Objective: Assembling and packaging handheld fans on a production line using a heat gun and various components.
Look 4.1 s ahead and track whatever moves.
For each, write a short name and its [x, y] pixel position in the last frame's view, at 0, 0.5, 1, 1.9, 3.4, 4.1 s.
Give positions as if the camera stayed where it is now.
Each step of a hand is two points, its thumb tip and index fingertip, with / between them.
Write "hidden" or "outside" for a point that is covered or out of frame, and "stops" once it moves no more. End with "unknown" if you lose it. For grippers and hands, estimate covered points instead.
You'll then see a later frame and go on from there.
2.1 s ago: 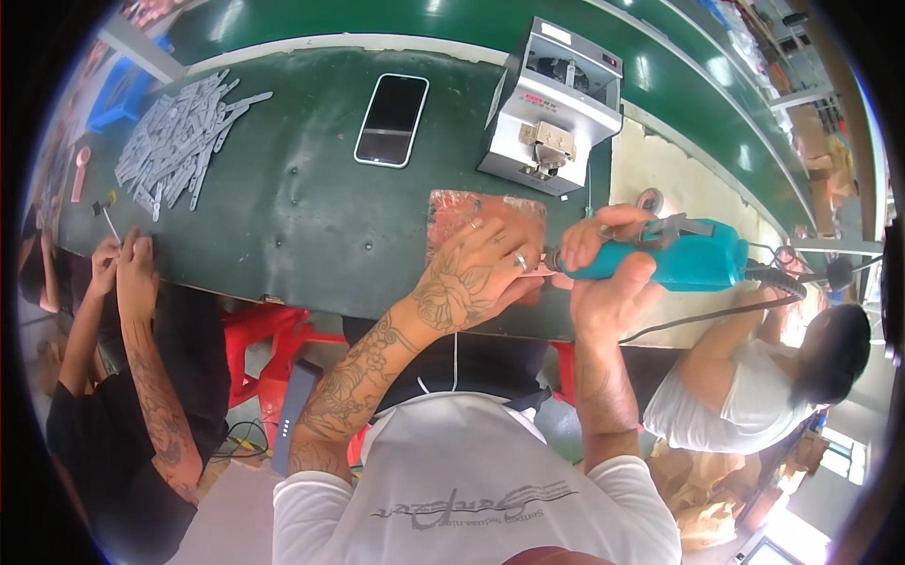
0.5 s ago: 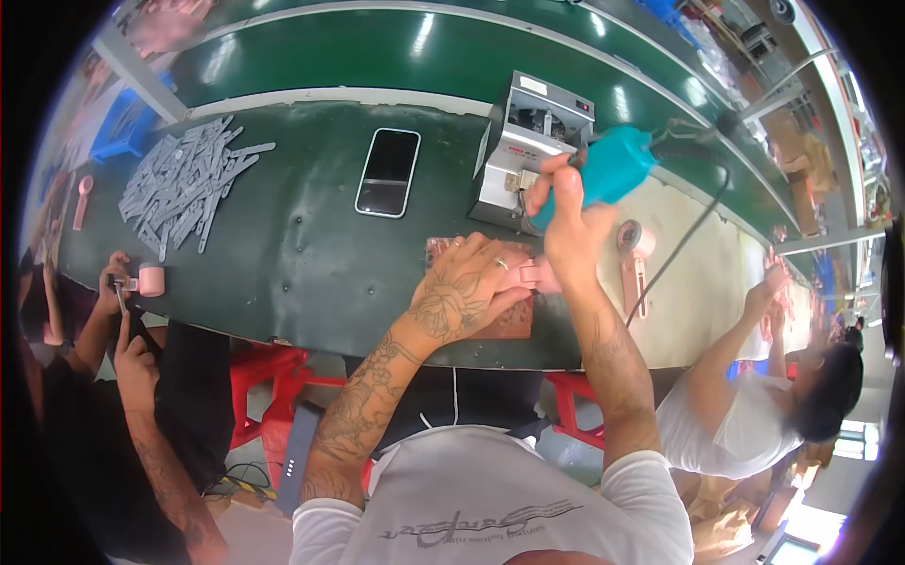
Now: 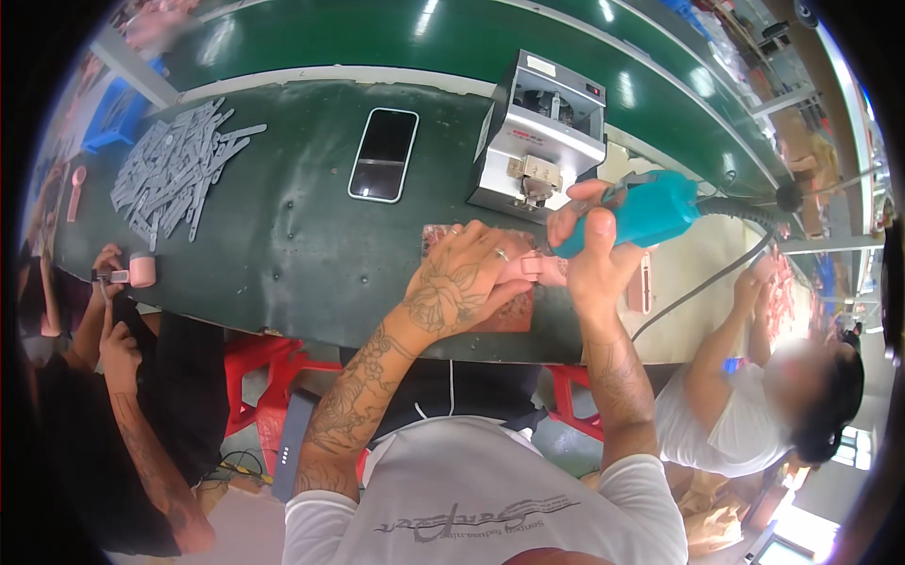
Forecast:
teal electric screwdriver: [633, 215] [620, 200] [627, 162] [637, 249] [663, 391] [682, 314]
pink handheld fan: [529, 267] [531, 262] [530, 265] [531, 260] [248, 187] [248, 187]
pink handheld fan: [641, 275] [641, 275] [641, 275] [641, 275] [657, 261] [574, 292]
left hand: [523, 286]/[521, 247] [519, 284]/[511, 251] [515, 278]/[521, 244] [510, 280]/[517, 247] [662, 268]/[637, 244] [525, 299]/[520, 281]
right hand: [589, 207]/[574, 194] [578, 197]/[562, 199] [579, 150]/[567, 147] [602, 253]/[577, 233] [647, 414]/[617, 356] [675, 331]/[623, 270]

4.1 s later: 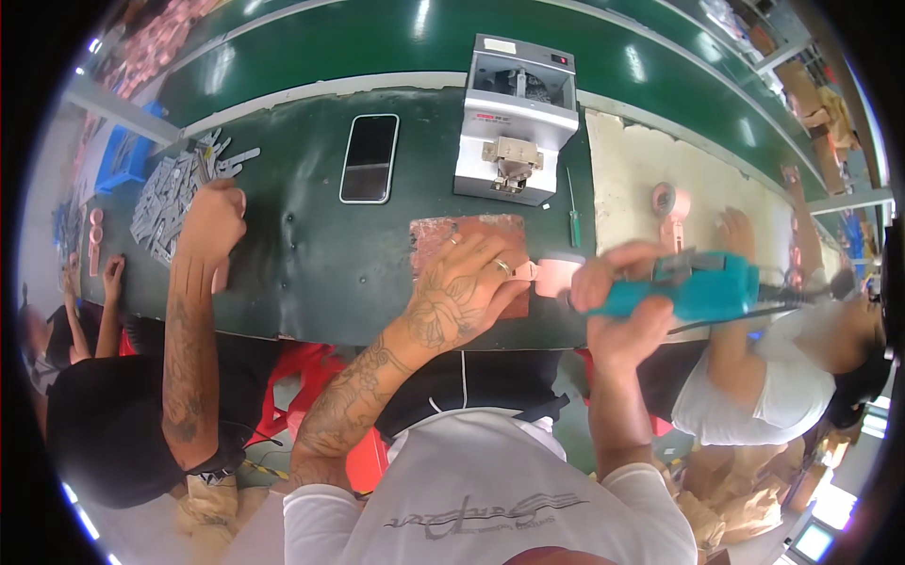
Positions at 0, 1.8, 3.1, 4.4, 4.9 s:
teal electric screwdriver: [676, 290] [604, 175] [613, 232] [685, 359] [686, 341]
pink handheld fan: [532, 273] [515, 255] [517, 253] [214, 213] [214, 213]
pink handheld fan: [672, 220] [672, 220] [672, 220] [682, 237] [649, 234]
left hand: [521, 286]/[515, 269] [519, 275]/[505, 236] [504, 269]/[514, 241] [685, 251]/[657, 234] [615, 251]/[611, 230]
right hand: [664, 310]/[610, 246] [554, 173]/[547, 169] [569, 242]/[557, 223] [663, 388]/[637, 323] [664, 357]/[638, 311]

